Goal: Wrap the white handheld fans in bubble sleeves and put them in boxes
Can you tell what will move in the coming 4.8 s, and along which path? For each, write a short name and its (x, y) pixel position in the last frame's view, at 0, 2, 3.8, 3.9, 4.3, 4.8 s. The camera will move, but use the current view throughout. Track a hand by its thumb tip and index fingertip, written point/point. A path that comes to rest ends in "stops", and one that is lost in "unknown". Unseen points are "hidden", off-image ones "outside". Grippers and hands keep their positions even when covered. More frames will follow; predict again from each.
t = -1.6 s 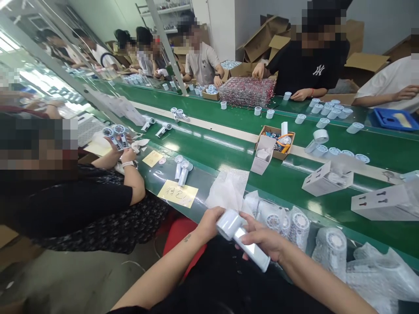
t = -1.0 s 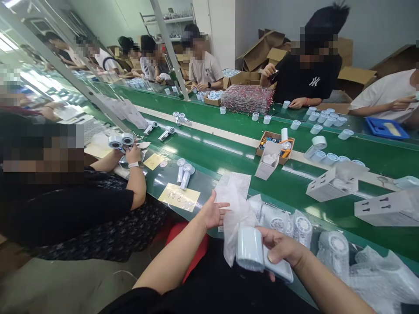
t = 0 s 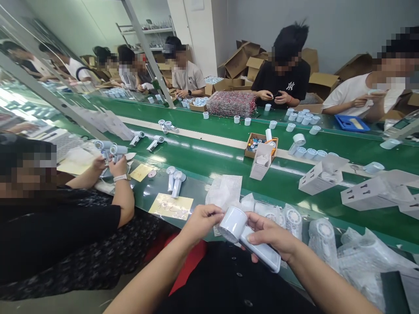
white handheld fan: (247, 237) (334, 221) hidden hidden hidden hidden
bubble wrap sleeve: (226, 218) (333, 217) hidden hidden hidden hidden
white carton: hidden outside (315, 184) (264, 163) (244, 155) (251, 157)
bubble-wrapped white fan: (370, 253) (370, 253) (370, 253) (370, 253) (370, 253) (367, 245)
left hand: (226, 214)/(227, 219) (332, 193)/(316, 195) (321, 184)/(320, 190) (273, 165)/(269, 169) (247, 158)/(248, 161) (354, 256)/(350, 233)
right hand: (246, 241)/(234, 218) outside/(415, 259) unknown

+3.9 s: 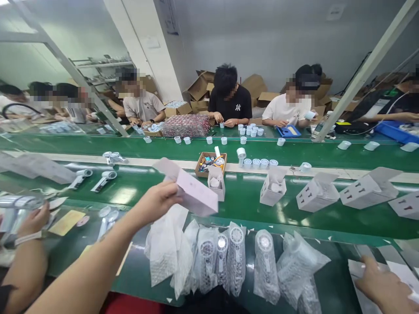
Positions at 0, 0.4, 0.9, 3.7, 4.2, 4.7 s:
white carton: (190, 190) (189, 180) (202, 181) stops
white carton: (396, 285) (373, 260) (347, 263) (165, 181) (174, 181) (174, 181)
white carton: hidden hidden (416, 300) hidden (368, 272) (313, 255)
bubble-wrapped white fan: (300, 264) (300, 264) (299, 253) hidden hidden hidden
bubble-wrapped white fan: (305, 290) (305, 290) (305, 290) (305, 290) (297, 256) (332, 238)
left hand: (184, 195)/(185, 200) (186, 185)/(189, 186) (292, 271)/(290, 242) (159, 181)/(161, 176) (306, 300)/outside (320, 209)/(310, 211)

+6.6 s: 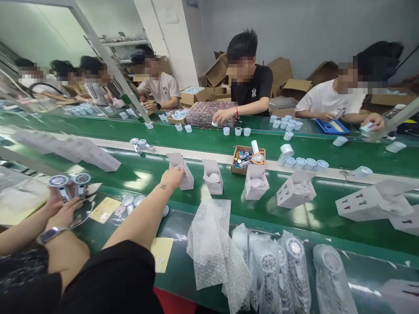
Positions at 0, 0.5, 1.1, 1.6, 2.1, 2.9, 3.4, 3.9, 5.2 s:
white carton: (182, 173) (197, 175) stops
white carton: hidden outside (386, 271) (390, 267) (354, 265) (150, 178) (174, 170) stops
bubble-wrapped white fan: (333, 279) (333, 279) (383, 260) outside hidden hidden hidden hidden hidden
white handheld fan: hidden (158, 218) (158, 218) (158, 218) (158, 218) (158, 218) (158, 218) (165, 229) outside
bubble wrap sleeve: hidden hidden hidden hidden hidden (209, 240) (209, 240) (209, 240) (238, 273)
left hand: (179, 176)/(181, 175) outside (393, 262)/(398, 237) outside (368, 290)/(369, 275) (143, 187)/(142, 193) (148, 185)/(150, 182) (169, 232)/(167, 243) outside

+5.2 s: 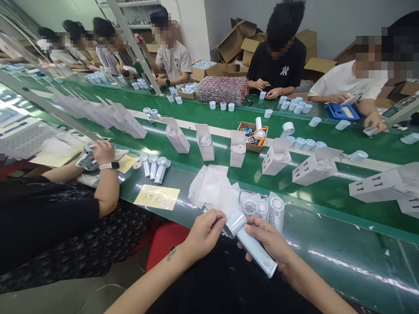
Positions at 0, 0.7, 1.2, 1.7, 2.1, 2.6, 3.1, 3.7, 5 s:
white handheld fan: (250, 242) (285, 260) (294, 233) (298, 220) stops
bubble wrap sleeve: (224, 202) (280, 255) (292, 232) (298, 220) stops
white handheld fan: (161, 169) (161, 169) (161, 166) (196, 183) (255, 207) (259, 216) (262, 224) (245, 233) hidden
bubble wrap sleeve: hidden hidden (211, 185) (211, 185) (212, 187) (213, 198) (204, 191) (213, 188) hidden
left hand: (224, 220)/(226, 226) (285, 265)/(285, 270) (173, 169)/(174, 169) (191, 176)/(191, 184) (203, 203)/(207, 202) (209, 180)/(209, 183) (201, 211)/(205, 210) (220, 200)/(222, 203) (170, 165)/(170, 167)
right hand: (243, 228)/(239, 225) (305, 244)/(305, 257) unknown

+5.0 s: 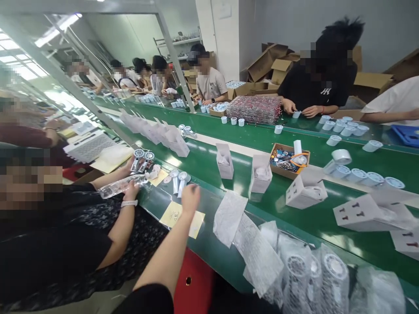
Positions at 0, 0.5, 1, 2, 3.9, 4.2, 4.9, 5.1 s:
white handheld fan: (183, 182) (208, 189) (258, 260) (309, 312) outside stops
bubble wrap sleeve: (230, 216) (230, 216) (234, 215) (264, 230) outside stops
white handheld fan: (175, 181) (175, 181) (175, 181) (175, 181) hidden (267, 237) outside outside
bubble wrap sleeve: (257, 255) (257, 255) (257, 255) (257, 255) (257, 255) (229, 237) (276, 265) (304, 252)
left hand: (203, 188)/(203, 191) (207, 195)/(209, 203) (233, 188)/(232, 195) (277, 259)/(277, 264) unknown

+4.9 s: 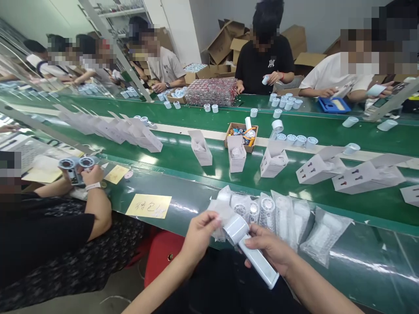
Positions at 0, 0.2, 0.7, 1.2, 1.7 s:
white handheld fan: (249, 249) (272, 264) (283, 283) (274, 309) outside
bubble wrap sleeve: (221, 216) (281, 213) (287, 244) (259, 303) hidden
left hand: (221, 219)/(221, 224) (247, 231)/(253, 234) (244, 254)/(252, 258) (261, 279)/(267, 287) outside
right hand: (244, 245)/(239, 233) (257, 254)/(252, 229) (277, 262)/(267, 251) (273, 278)/(276, 283) (380, 290)/(353, 290)

